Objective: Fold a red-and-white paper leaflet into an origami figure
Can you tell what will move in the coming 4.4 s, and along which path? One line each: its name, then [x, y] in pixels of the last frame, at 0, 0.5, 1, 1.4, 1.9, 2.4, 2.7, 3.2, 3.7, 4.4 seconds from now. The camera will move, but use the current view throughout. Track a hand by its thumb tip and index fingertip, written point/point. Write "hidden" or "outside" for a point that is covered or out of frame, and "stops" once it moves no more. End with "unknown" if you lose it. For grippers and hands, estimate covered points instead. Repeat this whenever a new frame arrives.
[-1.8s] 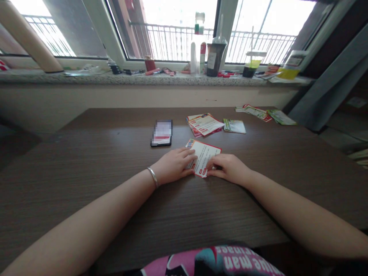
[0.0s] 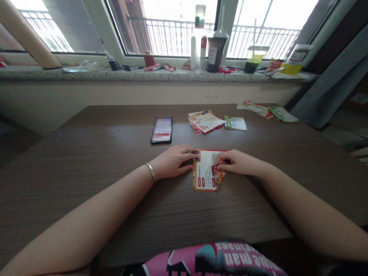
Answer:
red-and-white paper leaflet: [208, 169] [206, 171] [208, 176] [207, 177] [205, 175] [205, 175] [205, 177] [205, 177] [206, 176] [195, 155]
left hand: [193, 167]/[200, 158] [191, 165]/[199, 157] [192, 167]/[201, 161] [194, 163]/[199, 161] [200, 162]/[197, 157] [200, 163]/[195, 158] [200, 163]/[195, 159] [197, 161]/[195, 161] [199, 157]/[197, 158] [188, 143]/[187, 142]
right hand: [217, 168]/[216, 170] [209, 162]/[209, 163] [207, 160]/[209, 159] [205, 158]/[205, 159] [204, 157]/[203, 157] [204, 157]/[203, 158] [204, 157]/[201, 158] [204, 158]/[199, 156] [205, 154]/[199, 152] [206, 156]/[204, 153]

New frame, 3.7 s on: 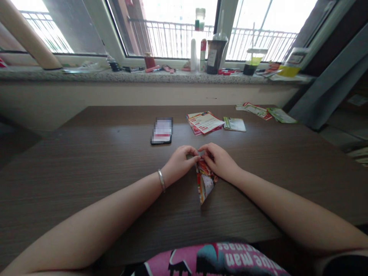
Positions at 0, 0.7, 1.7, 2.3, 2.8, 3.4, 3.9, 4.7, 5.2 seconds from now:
red-and-white paper leaflet: [205, 176] [194, 156] [198, 152] [192, 162] [189, 170] [189, 171] [189, 172] [194, 165] [195, 169]
left hand: [198, 158]/[196, 158] [188, 144]/[186, 143] [193, 164]/[201, 162] [194, 159]/[196, 151] [187, 156]/[180, 151] [187, 157]/[181, 151] [188, 156]/[184, 154] [194, 150]/[196, 148] [199, 154]/[200, 153]
right hand: [204, 155]/[198, 153] [205, 156]/[203, 154] [207, 166]/[200, 162] [206, 171]/[200, 171] [212, 176]/[201, 177] [212, 176]/[203, 177] [211, 175]/[206, 176] [207, 157]/[207, 160] [206, 157]/[208, 157]

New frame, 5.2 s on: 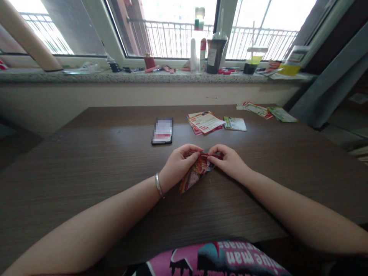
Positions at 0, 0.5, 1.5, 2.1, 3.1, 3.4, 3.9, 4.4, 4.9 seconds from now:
red-and-white paper leaflet: [197, 169] [201, 165] [205, 158] [204, 160] [197, 157] [194, 155] [189, 160] [192, 162] [194, 158]
left hand: [201, 154]/[202, 153] [204, 157]/[200, 152] [202, 158]/[204, 160] [200, 157]/[202, 161] [195, 145]/[192, 149] [192, 143]/[191, 146] [187, 147]/[185, 148] [194, 155]/[191, 154] [190, 153]/[189, 154]
right hand: [208, 157]/[209, 157] [209, 155]/[211, 154] [210, 153]/[212, 153] [209, 153]/[208, 153] [209, 151]/[211, 149] [210, 147]/[207, 145] [203, 148]/[201, 147] [201, 156]/[198, 156] [202, 154]/[201, 153]

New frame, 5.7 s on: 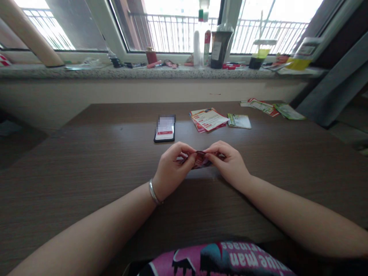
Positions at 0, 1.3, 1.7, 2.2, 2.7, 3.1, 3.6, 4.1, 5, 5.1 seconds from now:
red-and-white paper leaflet: [200, 159] [194, 161] [195, 163] [192, 164] [187, 165] [184, 167] [189, 161] [190, 158] [192, 161] [193, 161]
left hand: [195, 156]/[194, 156] [190, 149]/[189, 145] [191, 151]/[190, 149] [187, 152]/[188, 151] [182, 154]/[186, 152] [182, 154]/[186, 152] [182, 149]/[185, 148] [182, 146]/[183, 144] [190, 150]/[191, 148] [190, 150]/[191, 149]
right hand: [206, 155]/[203, 155] [209, 149]/[209, 151] [209, 150]/[209, 153] [209, 152]/[208, 155] [200, 173]/[191, 170] [199, 177]/[188, 170] [207, 154]/[204, 148] [207, 151]/[207, 150] stops

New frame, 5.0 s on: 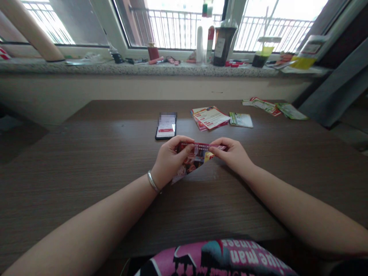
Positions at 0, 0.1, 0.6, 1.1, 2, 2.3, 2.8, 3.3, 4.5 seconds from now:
red-and-white paper leaflet: [194, 158] [195, 158] [194, 158] [193, 159] [193, 156] [196, 147] [201, 152] [212, 173] [204, 148]
left hand: [192, 146]/[193, 144] [192, 146]/[193, 145] [192, 146]/[192, 145] [190, 146]/[190, 145] [190, 143]/[189, 142] [188, 141]/[190, 140] [196, 160]/[198, 162] [199, 167]/[201, 172] [190, 157]/[193, 158]
right hand: [208, 149]/[209, 149] [208, 149]/[209, 149] [208, 148]/[210, 147] [209, 147]/[211, 148] [211, 146]/[212, 147] [215, 146]/[217, 145] [223, 160]/[222, 160] [209, 165]/[203, 150] [216, 154]/[213, 152]

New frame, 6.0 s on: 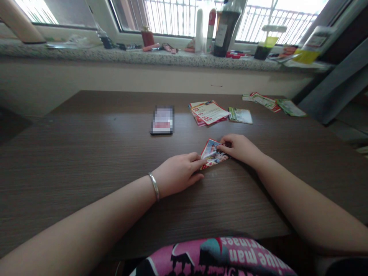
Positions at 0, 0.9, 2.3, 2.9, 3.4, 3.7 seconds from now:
right hand: [217, 147]/[222, 149] [216, 142]/[211, 141] [216, 144]/[211, 141] [214, 145]/[209, 143] stops

